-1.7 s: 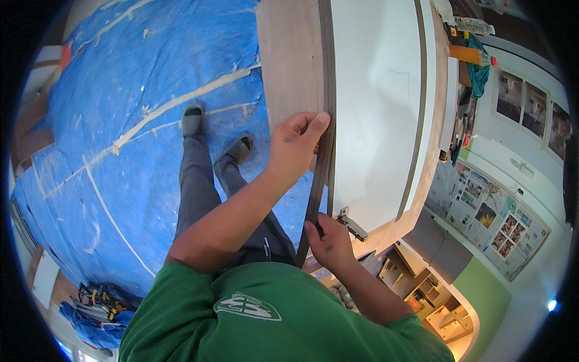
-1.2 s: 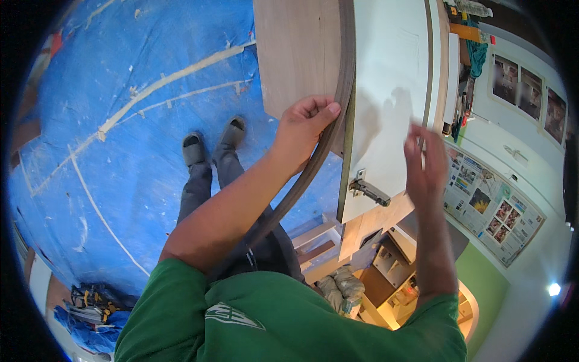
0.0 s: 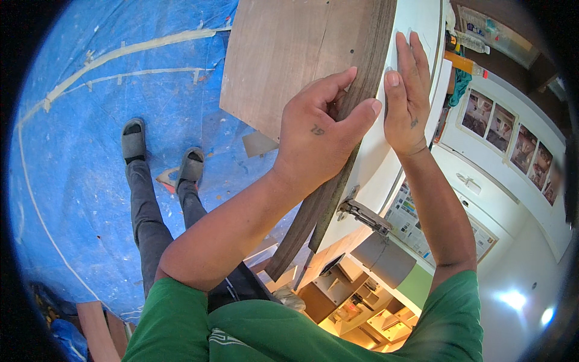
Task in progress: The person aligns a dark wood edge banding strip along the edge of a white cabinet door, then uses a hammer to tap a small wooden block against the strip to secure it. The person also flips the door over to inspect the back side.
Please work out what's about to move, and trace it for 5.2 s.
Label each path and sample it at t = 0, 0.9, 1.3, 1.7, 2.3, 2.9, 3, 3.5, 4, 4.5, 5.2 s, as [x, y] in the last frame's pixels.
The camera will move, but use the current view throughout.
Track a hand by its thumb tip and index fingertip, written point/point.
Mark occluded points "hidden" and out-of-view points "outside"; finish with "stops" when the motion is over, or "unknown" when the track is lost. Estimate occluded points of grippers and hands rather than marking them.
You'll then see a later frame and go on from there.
dark wood edge banding strip: [377, 43] [376, 41] [378, 39] [382, 32] [381, 35] [380, 43] [379, 44] [379, 44] [376, 54] [374, 62] [366, 91]
left hand: [373, 107]/[350, 80] [377, 113]/[353, 80] [374, 113]/[353, 77] [373, 111]/[353, 78] [362, 92]/[345, 85] [347, 140]/[338, 126] [346, 142]/[337, 127] [350, 142]/[338, 128] [337, 169]/[331, 154] [337, 178]/[330, 161] [321, 215]/[320, 201]

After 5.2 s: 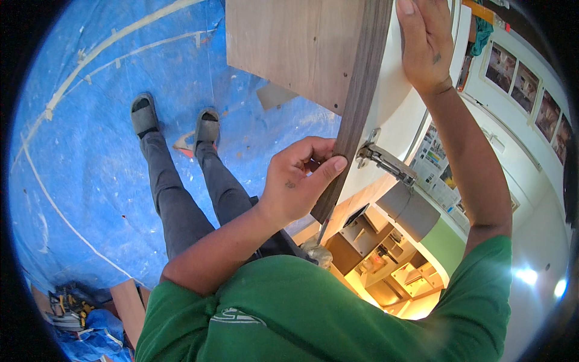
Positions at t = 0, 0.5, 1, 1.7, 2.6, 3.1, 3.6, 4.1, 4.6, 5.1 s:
dark wood edge banding strip: [375, 18] [372, 34] [371, 46] [372, 45] [390, 15] hidden hidden hidden hidden hidden
left hand: [340, 164]/[338, 148] [336, 182]/[333, 165] [331, 196]/[331, 183] [334, 199]/[326, 169] [342, 173]/[344, 134] [396, 106]/[372, 30] [416, 32]/outside [119, 199]/[111, 185] [87, 245]/[87, 240] unknown
right hand: [405, 5]/outside [405, 3]/outside [406, 2]/outside [405, 3]/outside [396, 5]/outside [392, 8]/outside [389, 7]/outside outside [216, 238]/[207, 196] [271, 114]/[271, 68]

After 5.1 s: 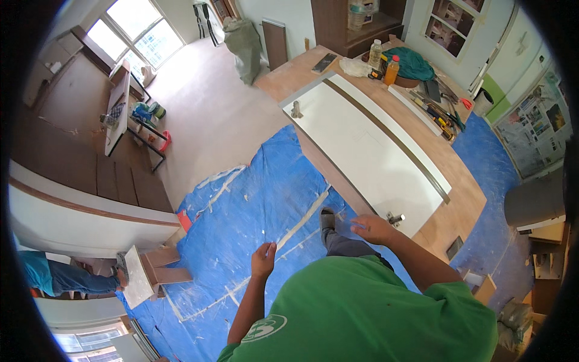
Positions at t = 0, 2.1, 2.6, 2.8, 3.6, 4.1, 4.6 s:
left hand: [274, 245]/[273, 247] [291, 121]/[303, 116] [291, 115]/[306, 109] [295, 116]/[315, 114] [293, 120]/[316, 121] [296, 121]/[315, 122] [298, 121]/[315, 124]
right hand: [351, 231]/[352, 222] [289, 150]/[289, 156] [288, 142]/[286, 146] [295, 134]/[293, 135] [292, 127]/[295, 124] [294, 126]/[303, 132] [289, 142]/[293, 148]

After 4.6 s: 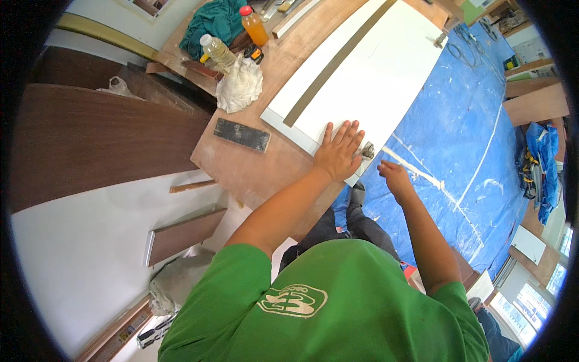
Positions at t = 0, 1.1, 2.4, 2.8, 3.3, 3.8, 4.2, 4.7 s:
white-faced wooden block: [297, 18] [297, 18] [297, 18] [297, 18] [297, 18] [305, 9] [390, 10] [487, 146]
left hand: [359, 158]/[362, 131] [359, 152]/[360, 129] [447, 221]/[444, 217] [420, 89]/[414, 99] [297, 24]/[288, 14] [293, 24]/[287, 20] [374, 27]/[367, 21] [476, 177]/[471, 169]
right hand: [381, 166]/[378, 161] [404, 235]/[405, 232] [441, 219]/[440, 220] [436, 230]/[437, 229] [464, 217]/[462, 218] [467, 210]/[465, 211] [469, 194]/[465, 196] [512, 129]/[494, 120]

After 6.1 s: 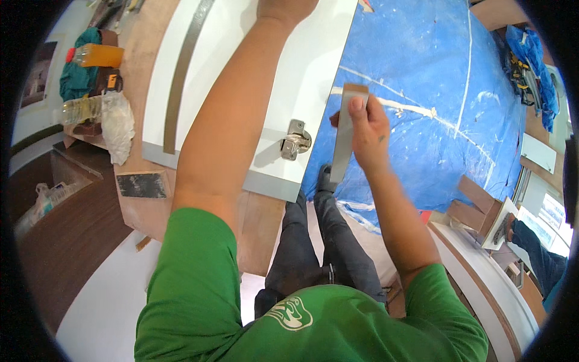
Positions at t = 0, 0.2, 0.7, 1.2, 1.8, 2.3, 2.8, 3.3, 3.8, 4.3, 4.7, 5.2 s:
white-faced wooden block: [346, 134] [347, 91] [357, 49] [344, 82] [328, 125] [319, 166] [316, 183] [313, 186] [313, 188] [325, 151] [322, 144] [316, 157]
right hand: [352, 96]/[343, 99] [367, 50]/[348, 56] [384, 8]/[356, 19] [369, 43]/[349, 63] [340, 109]/[332, 109] [327, 166]/[319, 155] [321, 186]/[315, 174] [318, 190]/[312, 177] [315, 192]/[310, 181] [328, 145]/[327, 137] [327, 133]/[320, 135] [323, 142]/[316, 150]

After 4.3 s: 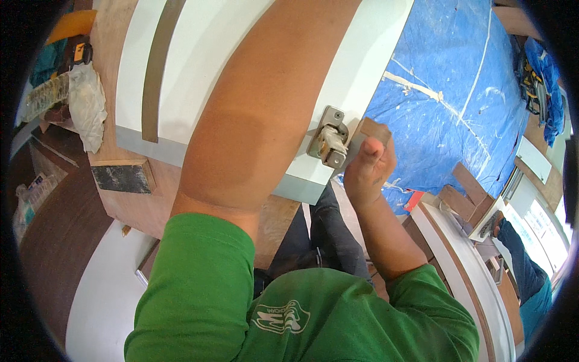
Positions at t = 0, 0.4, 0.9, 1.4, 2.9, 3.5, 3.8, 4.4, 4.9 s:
white-faced wooden block: [358, 147] [358, 139] [347, 153] [347, 162] [341, 160] [336, 165] [342, 157] stops
right hand: [368, 144]/[357, 125] [367, 128]/[351, 122] [357, 135]/[341, 139] [339, 139]/[337, 132] [332, 142]/[316, 122] [330, 139]/[312, 122] [334, 124]/[323, 123] [326, 146]/[326, 143] [329, 149]/[335, 142]

